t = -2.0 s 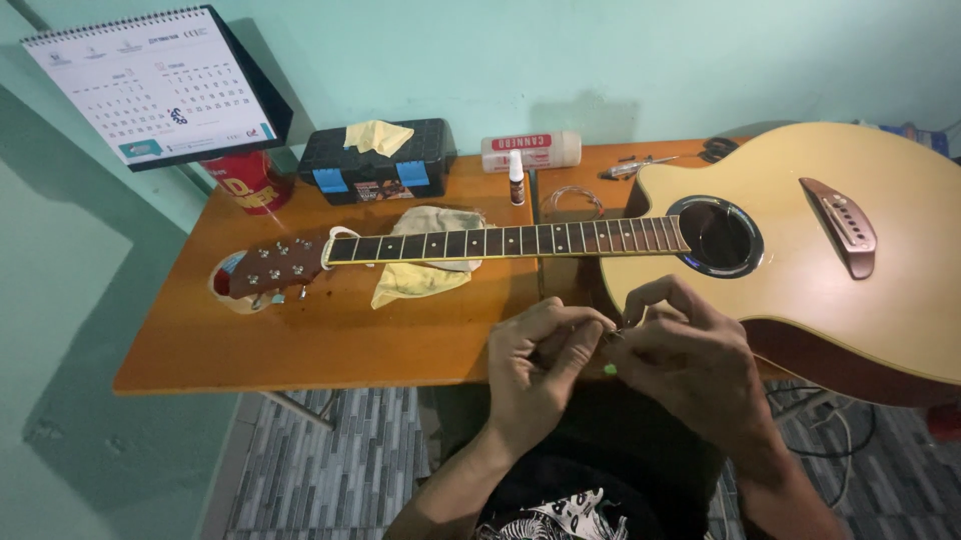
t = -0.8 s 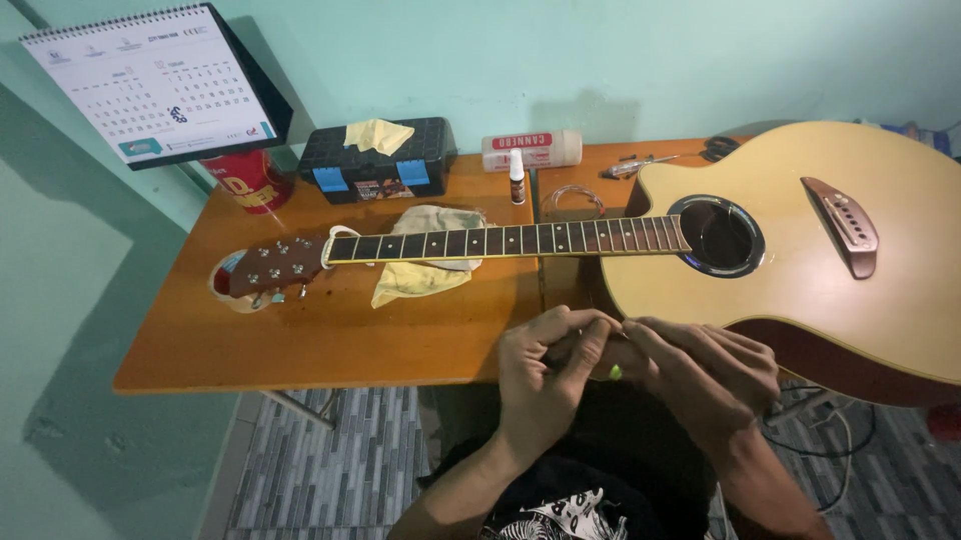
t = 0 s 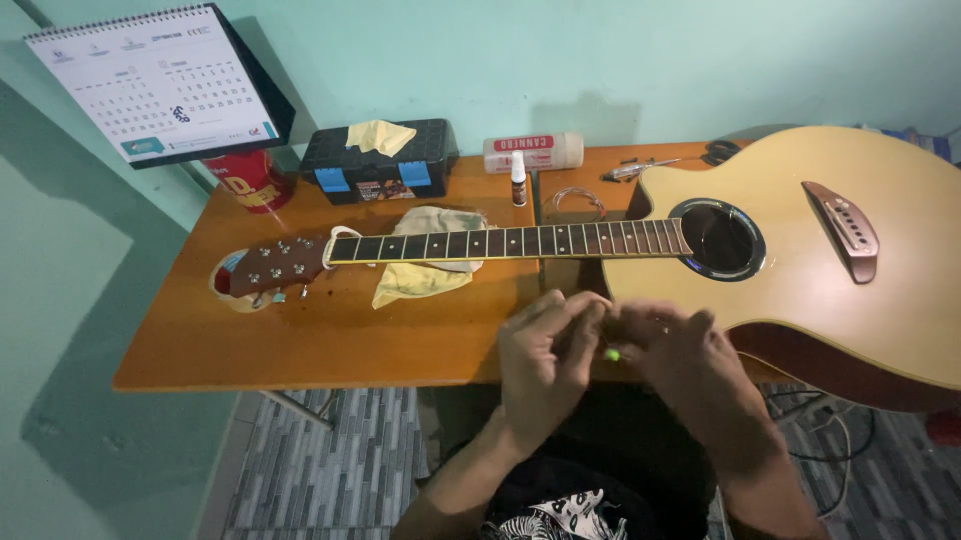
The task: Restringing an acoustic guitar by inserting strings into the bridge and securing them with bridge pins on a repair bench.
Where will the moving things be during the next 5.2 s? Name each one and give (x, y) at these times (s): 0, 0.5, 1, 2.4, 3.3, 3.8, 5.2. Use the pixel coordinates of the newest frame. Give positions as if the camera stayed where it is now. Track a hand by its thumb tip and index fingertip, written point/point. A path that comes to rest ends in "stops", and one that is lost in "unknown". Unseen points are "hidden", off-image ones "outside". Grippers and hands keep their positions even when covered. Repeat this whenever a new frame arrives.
coiled guitar string with green tag: (610, 336) (573, 300) (588, 321) (569, 316) (599, 316) (599, 319) (637, 343)
left hand: (598, 311)/(608, 308) (552, 293)/(561, 285) (580, 298)/(585, 292) (537, 287)/(546, 276) (567, 306)/(566, 295) (574, 314)/(576, 307) (608, 325)/(615, 335)
right hand: (702, 307)/(651, 318) (763, 335)/(696, 318) (636, 338)/(636, 295) (571, 432)/(562, 436) (677, 354)/(688, 372) (606, 298)/(613, 294) (637, 318)/(632, 319)

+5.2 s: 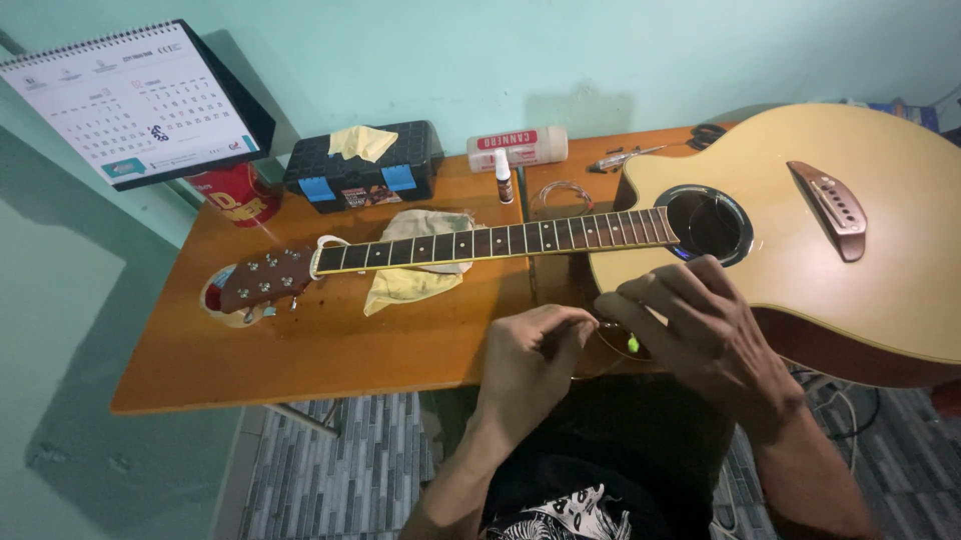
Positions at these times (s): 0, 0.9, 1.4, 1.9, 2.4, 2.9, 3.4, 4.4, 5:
coiled guitar string with green tag: (619, 337) (601, 335) (601, 321) (595, 359) (605, 369) (604, 382) (604, 352) (614, 401) (605, 356)
left hand: (588, 321)/(596, 331) (598, 340)/(588, 351) (601, 338)/(593, 345) (606, 320)/(590, 328) (608, 348)/(600, 330) (603, 352)/(614, 344) (607, 360)/(602, 369) (602, 372)/(611, 378) (594, 364)/(586, 381)
right hand: (618, 313)/(612, 314) (596, 334)/(601, 330) (612, 327)/(615, 316) (603, 345)/(597, 339) (615, 346)/(613, 338) (611, 349)/(610, 345) (618, 358)/(603, 342) (613, 377)/(611, 377) (621, 362)/(604, 359)

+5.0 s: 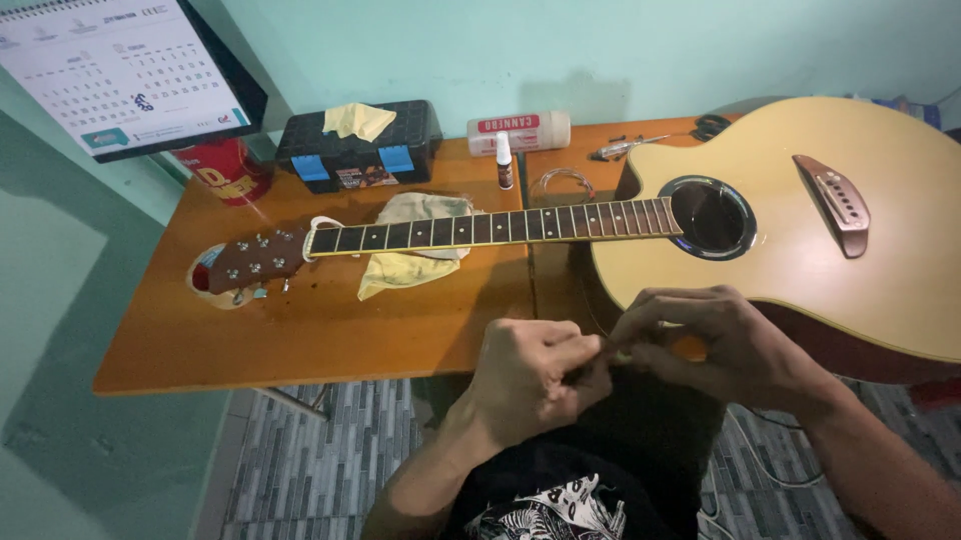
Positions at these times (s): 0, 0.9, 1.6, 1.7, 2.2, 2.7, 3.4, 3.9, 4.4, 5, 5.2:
left hand: (600, 358)/(592, 376) (623, 363)/(596, 390) (623, 369)/(608, 395) (622, 366)/(592, 396) (622, 362)/(602, 385) (613, 354)/(599, 380) (615, 348)/(616, 340) (616, 341)/(610, 322) (614, 347)/(619, 337) (611, 357)/(621, 348) (614, 364)/(624, 355)
right hand: (629, 357)/(612, 353) (642, 361)/(645, 361) (617, 360)/(631, 358) (626, 359)/(627, 354) (621, 355)/(624, 350) (624, 349)/(625, 340) (621, 352)/(629, 333) (628, 327)/(641, 332) (622, 328)/(632, 338) (624, 348)/(627, 342) (626, 357)/(627, 357)

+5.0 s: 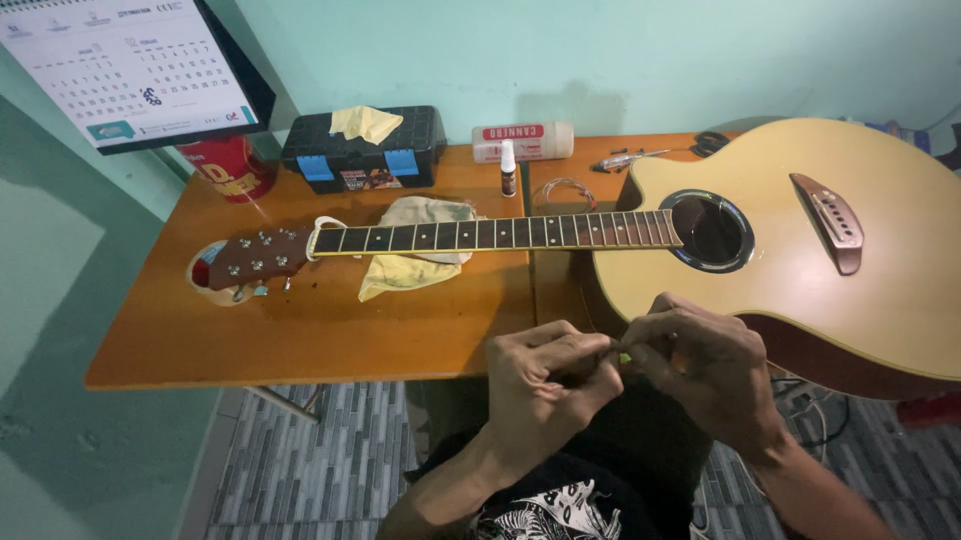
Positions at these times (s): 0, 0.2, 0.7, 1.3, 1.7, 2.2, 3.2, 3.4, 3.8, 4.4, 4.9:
coiled guitar string with green tag: (619, 353) (619, 358) (619, 371) (617, 375) (616, 386) (615, 397) (613, 333) (615, 334) (617, 335) (620, 335) (626, 339)
left hand: (616, 360)/(626, 351) (618, 366)/(628, 358) (624, 377)/(629, 368) (623, 366)/(625, 368) (627, 375)/(627, 372) (623, 379)/(631, 374) (579, 300)/(593, 294) (579, 304)/(595, 298) (587, 303)/(602, 306) (589, 316)/(609, 315) (560, 365)/(590, 298)
right hand: (626, 352)/(630, 347) (628, 361)/(629, 361) (624, 371)/(624, 358) (626, 363)/(631, 354) (626, 367)/(633, 365) (635, 383)/(632, 380) (627, 299)/(637, 281) (635, 301)/(625, 290) (637, 309)/(632, 301) (642, 310)/(631, 309) (660, 319)/(658, 317)

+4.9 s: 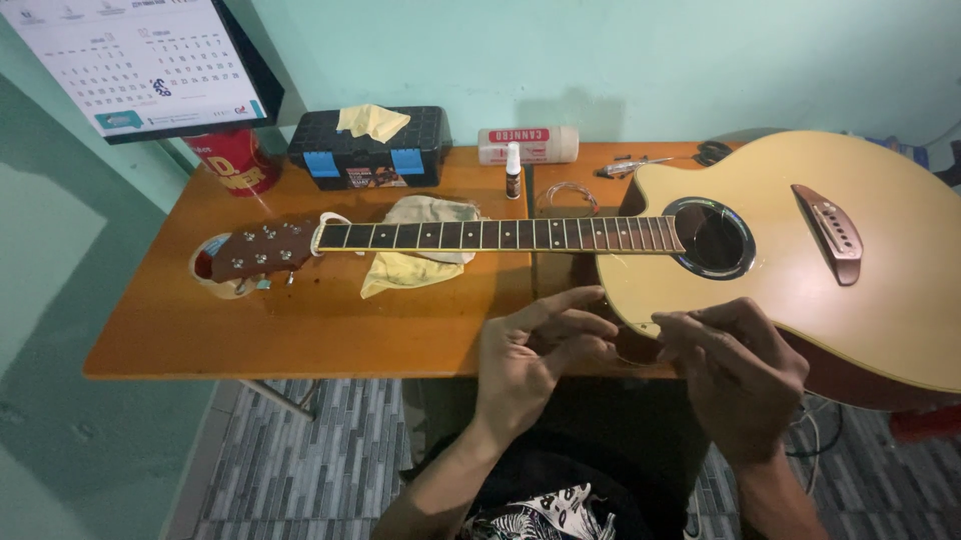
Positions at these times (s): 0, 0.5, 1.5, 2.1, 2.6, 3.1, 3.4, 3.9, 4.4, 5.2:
coiled guitar string with green tag: (634, 339) (636, 343) (626, 352) (626, 363) (628, 374) (615, 360) (615, 355) (613, 371) (614, 373) (604, 347)
left hand: (571, 362)/(600, 297) (603, 358)/(611, 312) (573, 361)/(620, 322) (611, 344)/(605, 294) (613, 346)/(610, 292) (598, 335)/(588, 283) (596, 338)/(590, 284) (588, 345)/(596, 296) (585, 344)/(608, 309) (581, 328)/(593, 312)
right hand: (666, 321)/(665, 319) (676, 322)/(676, 317) (654, 337)/(645, 326) (643, 340)/(648, 334) (676, 333)/(639, 316) (642, 339)/(693, 286) (625, 345)/(656, 292) (665, 330)/(646, 311) (662, 335)/(646, 329) (634, 344)/(633, 346)

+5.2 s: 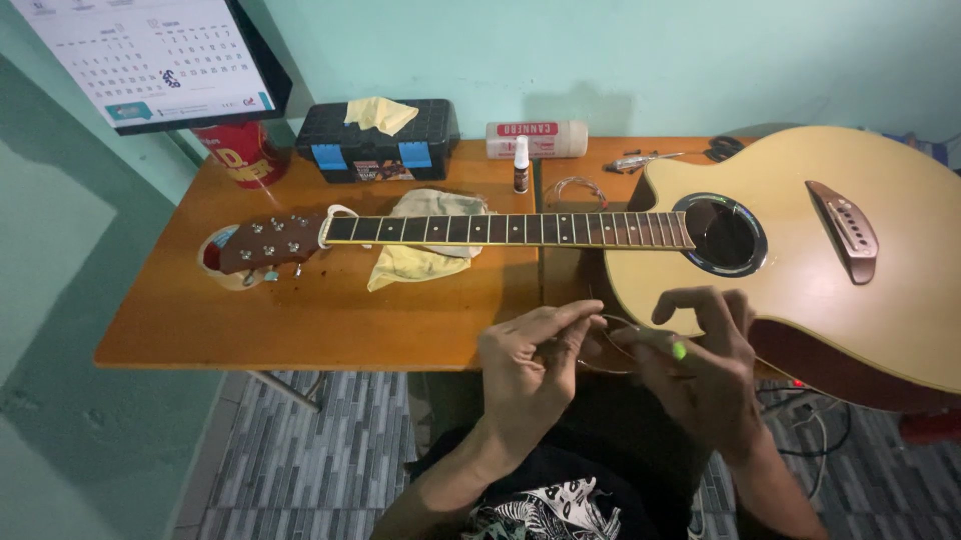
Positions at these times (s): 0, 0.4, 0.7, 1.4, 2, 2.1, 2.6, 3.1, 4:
coiled guitar string with green tag: (613, 345) (616, 351) (608, 338) (609, 333) (607, 333) (605, 336) (600, 334) (599, 331) (608, 347)
left hand: (590, 325)/(602, 310) (592, 337)/(605, 319) (584, 318)/(589, 305) (587, 325)/(593, 305) (589, 327)/(594, 307) (583, 323)/(588, 300) (572, 318)/(577, 294) (573, 317)/(580, 294) (591, 328)/(596, 308)
right hand: (643, 342)/(642, 344) (648, 351)/(635, 337) (627, 376)/(695, 311) (634, 346)/(634, 303) (628, 356)/(650, 282) (625, 363)/(660, 280) (612, 370)/(658, 291) (623, 353)/(633, 304) (641, 344)/(628, 326)

